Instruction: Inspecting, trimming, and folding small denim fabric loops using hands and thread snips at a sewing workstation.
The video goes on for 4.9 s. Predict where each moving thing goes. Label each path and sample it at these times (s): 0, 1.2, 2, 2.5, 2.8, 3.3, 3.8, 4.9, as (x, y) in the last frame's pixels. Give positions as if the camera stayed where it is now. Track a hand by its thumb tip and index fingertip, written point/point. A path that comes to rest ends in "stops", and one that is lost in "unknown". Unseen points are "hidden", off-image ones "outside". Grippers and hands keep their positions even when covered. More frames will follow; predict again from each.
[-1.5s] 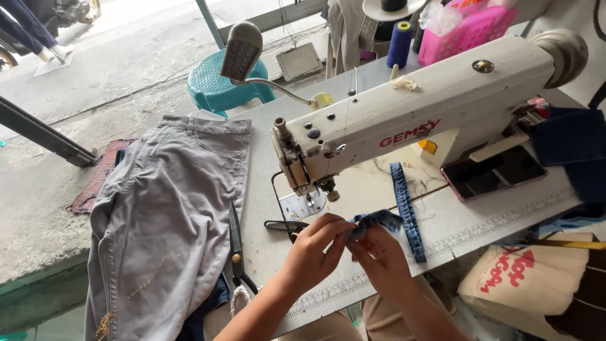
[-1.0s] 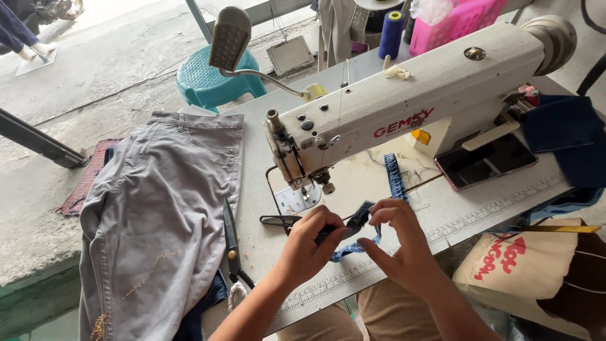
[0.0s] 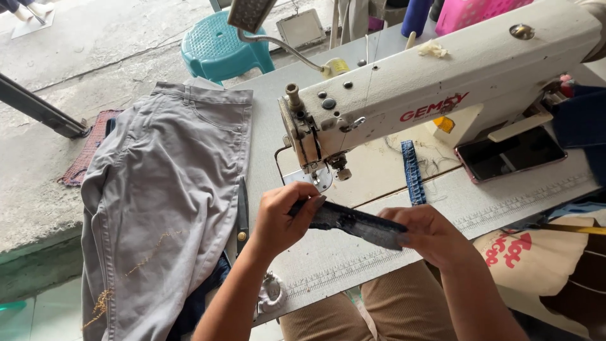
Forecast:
blue denim hem loop: (355, 224) (379, 192) (410, 196) (409, 187) (392, 198) (366, 209) (359, 214) (368, 227)
left hand: (319, 195)/(321, 197) (350, 196)/(349, 203) unknown
right hand: (393, 239)/(391, 242) (364, 218)/(369, 196) (420, 205)/(417, 177) (421, 191)/(421, 159) (411, 207)/(394, 177) (381, 210)/(367, 188) (378, 237)/(373, 241) (395, 227)/(392, 220)

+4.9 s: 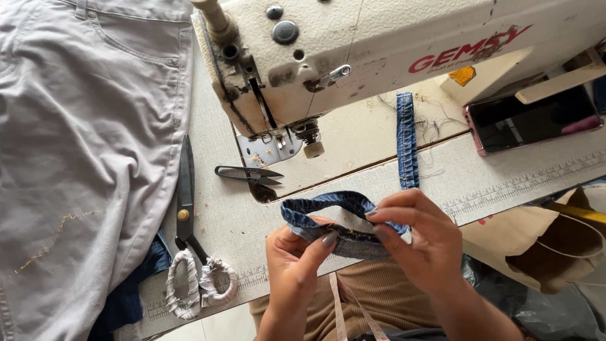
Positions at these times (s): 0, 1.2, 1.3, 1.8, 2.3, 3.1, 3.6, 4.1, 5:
blue denim hem loop: (339, 224) (323, 220) (321, 222) (327, 226) (320, 223) (326, 220) (320, 222) (325, 227) (333, 207)
left hand: (333, 235)/(334, 227) (327, 223)/(329, 221) (327, 225)/(329, 223) (336, 234)/(333, 228) (333, 235)/(335, 247) (344, 235)/(341, 235) (331, 223)/(326, 231) (324, 225)/(321, 230) (273, 249)/(291, 255)
right hand: (376, 229)/(372, 218) (353, 229)/(355, 224) (350, 229)/(347, 224) (368, 223)/(368, 213) (349, 223)/(344, 223) (357, 235)/(357, 232) (346, 246)/(346, 242) (402, 290)/(411, 262) (384, 224)/(393, 196)

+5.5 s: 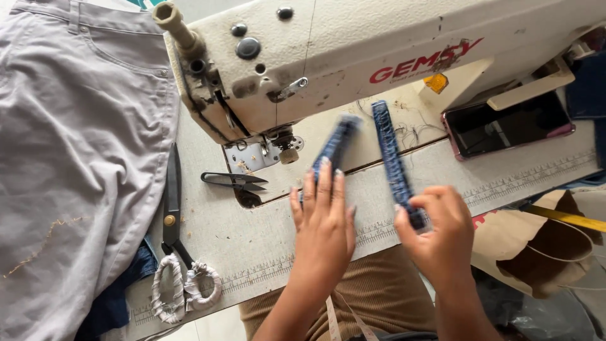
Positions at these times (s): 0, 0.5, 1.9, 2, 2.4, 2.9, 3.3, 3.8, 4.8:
blue denim hem loop: (331, 153) (303, 179) stops
blue denim hem loop with orange stitching: (395, 165) (405, 268) (328, 311) (324, 300) (323, 318) (294, 283) (301, 297) (301, 315) (296, 253)
small black thread snips: (234, 180) (234, 180) (259, 289) (248, 284) (276, 312) (191, 310) (279, 318) (245, 305) hidden
left hand: (354, 213)/(339, 175) (230, 215)/(229, 177) (296, 277)/(295, 276) (283, 264)/(284, 255) (318, 308)/(314, 294) (225, 288)/(229, 288) (322, 305)/(303, 249) (280, 278)/(271, 275) (286, 227)/(294, 196)
right hand: (406, 212)/(418, 210) (409, 305)/(424, 268) (378, 267)/(362, 260) (372, 266)/(356, 259) (345, 296)/(328, 279) (381, 248)/(369, 245) (341, 282)/(332, 275) (326, 283)/(314, 278) (325, 227)/(316, 224)

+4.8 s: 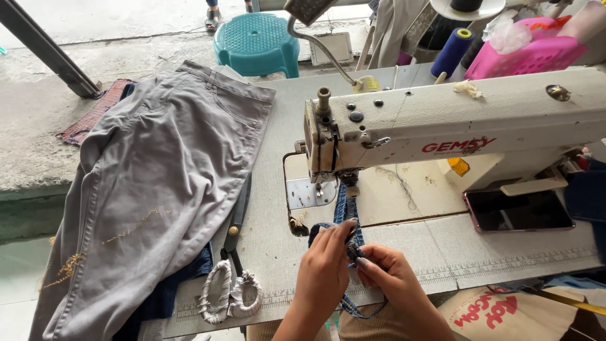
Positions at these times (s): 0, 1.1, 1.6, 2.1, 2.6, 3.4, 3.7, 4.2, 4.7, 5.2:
small black thread snips: hidden (319, 244) (337, 256) (344, 254) (348, 253) (349, 253) (348, 253) (348, 252) (331, 248) (348, 248)
left hand: (339, 247)/(351, 222) (324, 250)/(324, 231) (349, 257)/(341, 247) (351, 253)/(343, 247) (352, 255)/(346, 248) (356, 252)/(352, 248) (355, 249)/(353, 251) (354, 252)/(348, 248) (344, 246)/(337, 243) (354, 249)/(344, 246)

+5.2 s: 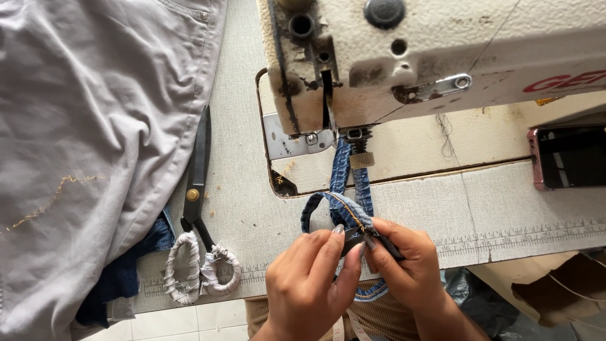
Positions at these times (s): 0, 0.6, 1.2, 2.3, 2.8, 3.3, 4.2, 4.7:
small black thread snips: (348, 241) (343, 246) hidden (349, 253) (347, 254) (352, 249) stops
left hand: (357, 245)/(343, 238) (359, 246)/(348, 237) (353, 237)/(346, 231) (349, 259)/(347, 240) (352, 255)/(346, 241) stops
right hand: (370, 243)/(365, 223) (371, 240)/(359, 231) (370, 244)/(360, 227) (367, 243)/(365, 236) (365, 242)/(365, 228) stops

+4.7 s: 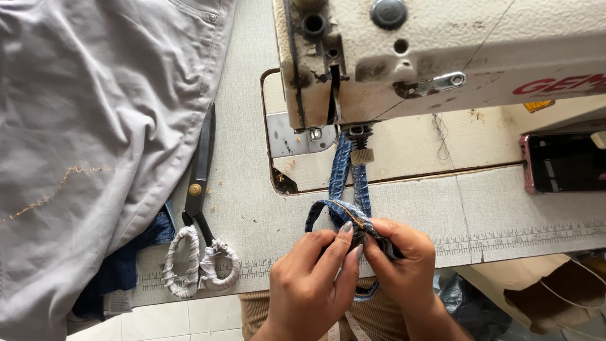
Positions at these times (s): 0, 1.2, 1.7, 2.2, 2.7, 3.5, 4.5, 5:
blue denim hem loop with orange stitching: (352, 232) (354, 232) (355, 238) (351, 247) (354, 234) (357, 234) (358, 228) (364, 238)
small black thread snips: (350, 242) hidden (315, 243) (275, 228) (343, 249) (336, 239) (340, 240) (342, 240)
left hand: (354, 246)/(350, 230) (351, 244)/(353, 236) (341, 238)/(334, 221) (298, 213)/(296, 205) (350, 248)/(347, 236) (349, 237)/(347, 228) (357, 238)/(356, 228) (361, 237)/(357, 215)

